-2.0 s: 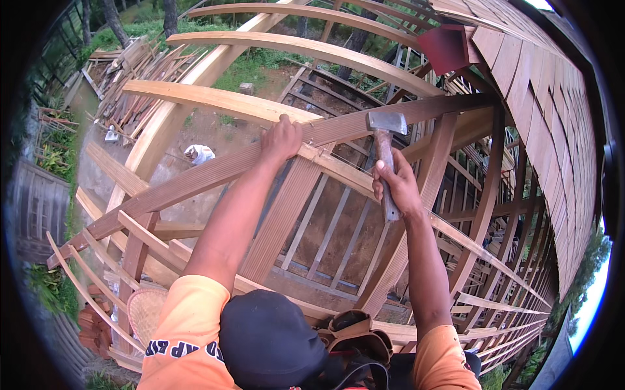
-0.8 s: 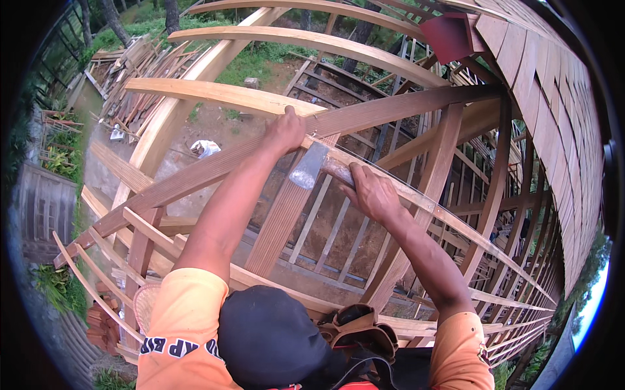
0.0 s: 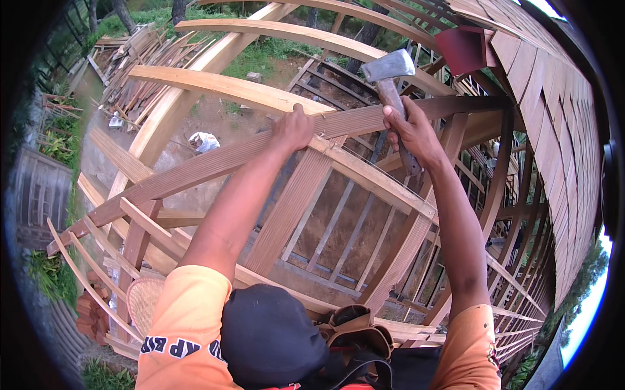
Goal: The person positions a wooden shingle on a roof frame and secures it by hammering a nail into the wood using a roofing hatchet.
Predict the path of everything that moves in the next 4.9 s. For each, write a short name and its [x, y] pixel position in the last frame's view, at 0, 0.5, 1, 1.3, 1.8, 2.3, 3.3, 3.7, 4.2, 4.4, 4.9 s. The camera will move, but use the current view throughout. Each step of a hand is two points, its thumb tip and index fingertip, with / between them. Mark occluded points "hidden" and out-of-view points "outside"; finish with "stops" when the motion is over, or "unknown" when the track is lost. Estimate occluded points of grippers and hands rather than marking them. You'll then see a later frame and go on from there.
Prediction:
roofing hatchet with wooden handle: [394, 98] [329, 209] [437, 92] [330, 221] [393, 100] [407, 122] [381, 120] [388, 153] [332, 205] [334, 215] [295, 191]
right hand: [379, 116]/[384, 124] [345, 224]/[344, 197] [429, 112]/[425, 104] [349, 221]/[350, 195] [399, 104]/[390, 112] [378, 138]/[385, 137] [385, 146]/[387, 131] [383, 164]/[377, 160] [335, 224]/[343, 208] [327, 227]/[321, 220] [280, 196]/[280, 200]

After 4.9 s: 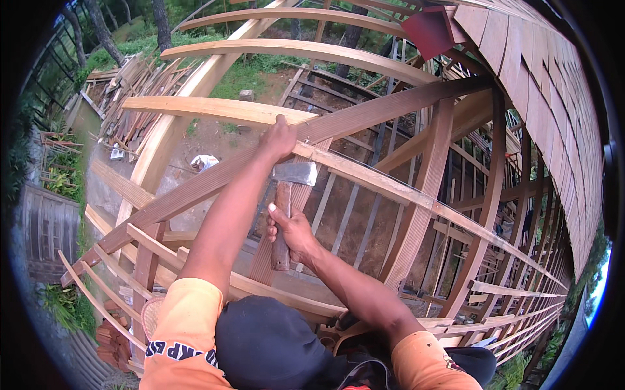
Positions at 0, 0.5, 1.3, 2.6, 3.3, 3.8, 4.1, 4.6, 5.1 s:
roofing hatchet with wooden handle: [285, 200] [393, 227] [382, 229] [386, 233] [389, 236] [336, 156] [322, 151] [351, 161] [404, 227]
small metal nail: hidden hidden hidden [357, 189] [303, 144] [308, 150] [306, 153] stops
left hand: [290, 125]/[279, 123] [287, 119]/[266, 117] [314, 359]/[321, 353] [343, 197]/[343, 194] [300, 147]/[298, 148] [309, 150]/[303, 152] [312, 152]/[306, 153] [311, 155]/[306, 154] [277, 144]/[270, 137]
right hand: [271, 206]/[272, 210] [380, 239]/[379, 241] [377, 245]/[374, 240] [377, 248]/[378, 246] [380, 248]/[382, 246] [343, 187]/[348, 159] [330, 182]/[335, 160] [349, 188]/[356, 177] [389, 239]/[391, 234]

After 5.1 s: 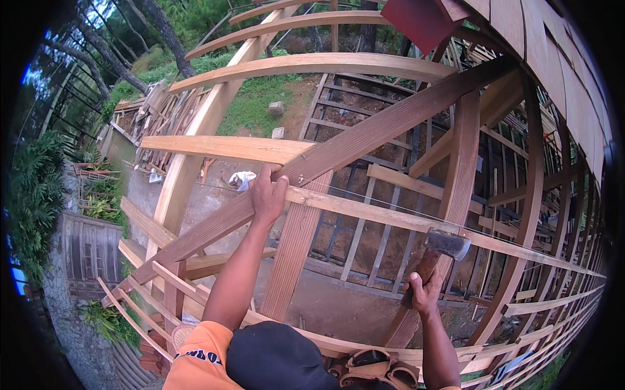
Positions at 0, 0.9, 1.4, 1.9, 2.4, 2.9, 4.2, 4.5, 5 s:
roofing hatchet with wooden handle: [434, 258] [418, 269] [372, 224] [410, 235] [418, 265] [420, 258] [345, 199] [411, 237] [501, 342]
left hand: [289, 176]/[282, 168] [282, 177]/[279, 174] [293, 156]/[293, 162] [298, 163]/[298, 168] [279, 172]/[279, 178] [288, 160]/[286, 176] [306, 154]/[300, 157] stops
right hand: [415, 273]/[420, 265] [404, 276]/[412, 266] [366, 249]/[374, 225] [397, 253]/[406, 232] [404, 269]/[411, 257] [406, 266]/[413, 253] [357, 229]/[361, 206] [346, 282]/[376, 209] [378, 354]/[443, 188]

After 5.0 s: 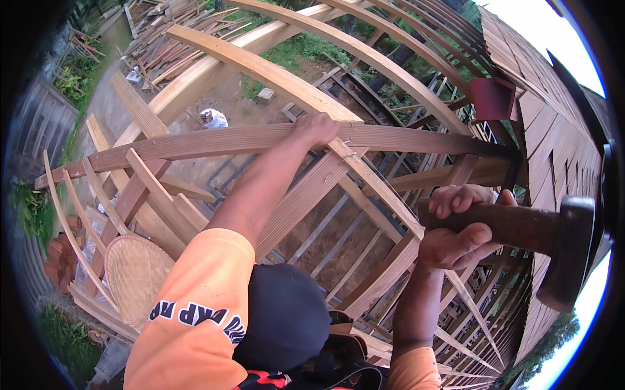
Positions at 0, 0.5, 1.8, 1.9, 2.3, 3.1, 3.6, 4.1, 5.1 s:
roofing hatchet with wooden handle: [522, 231] [535, 225] [368, 171] [391, 155] [369, 176] [545, 271] [499, 234] [400, 171] [424, 258]
left hand: [338, 121]/[324, 123] [338, 122]/[325, 124] [343, 121]/[330, 122] [337, 123]/[323, 125] [340, 121]/[328, 122] [338, 123]/[324, 124] [339, 122]/[325, 123] [339, 122]/[327, 124] [316, 134]/[305, 131]
right hand: [481, 236]/[495, 178] [515, 233]/[522, 176] [363, 193]/[373, 187] [374, 187]/[381, 181] [359, 199]/[368, 194] [530, 269]/[537, 223] [455, 224]/[453, 194] [363, 191]/[369, 184] [407, 262]/[401, 265]

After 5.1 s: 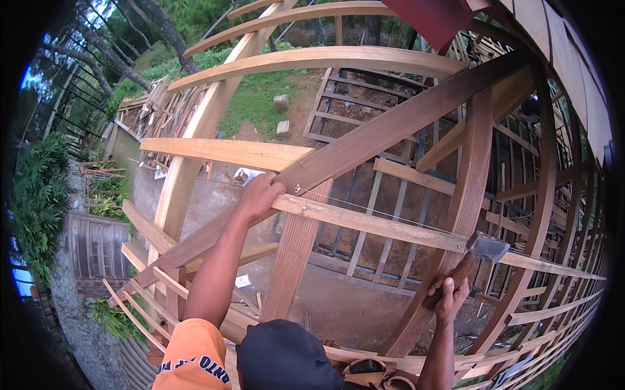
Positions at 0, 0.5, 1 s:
roofing hatchet with wooden handle: [471, 261] [474, 275] [473, 263]
left hand: [282, 188]/[276, 186] [272, 193]/[269, 195] [276, 174]/[270, 183]
right hand: [448, 277]/[445, 278] [453, 290]/[450, 281] [452, 280]/[449, 273]

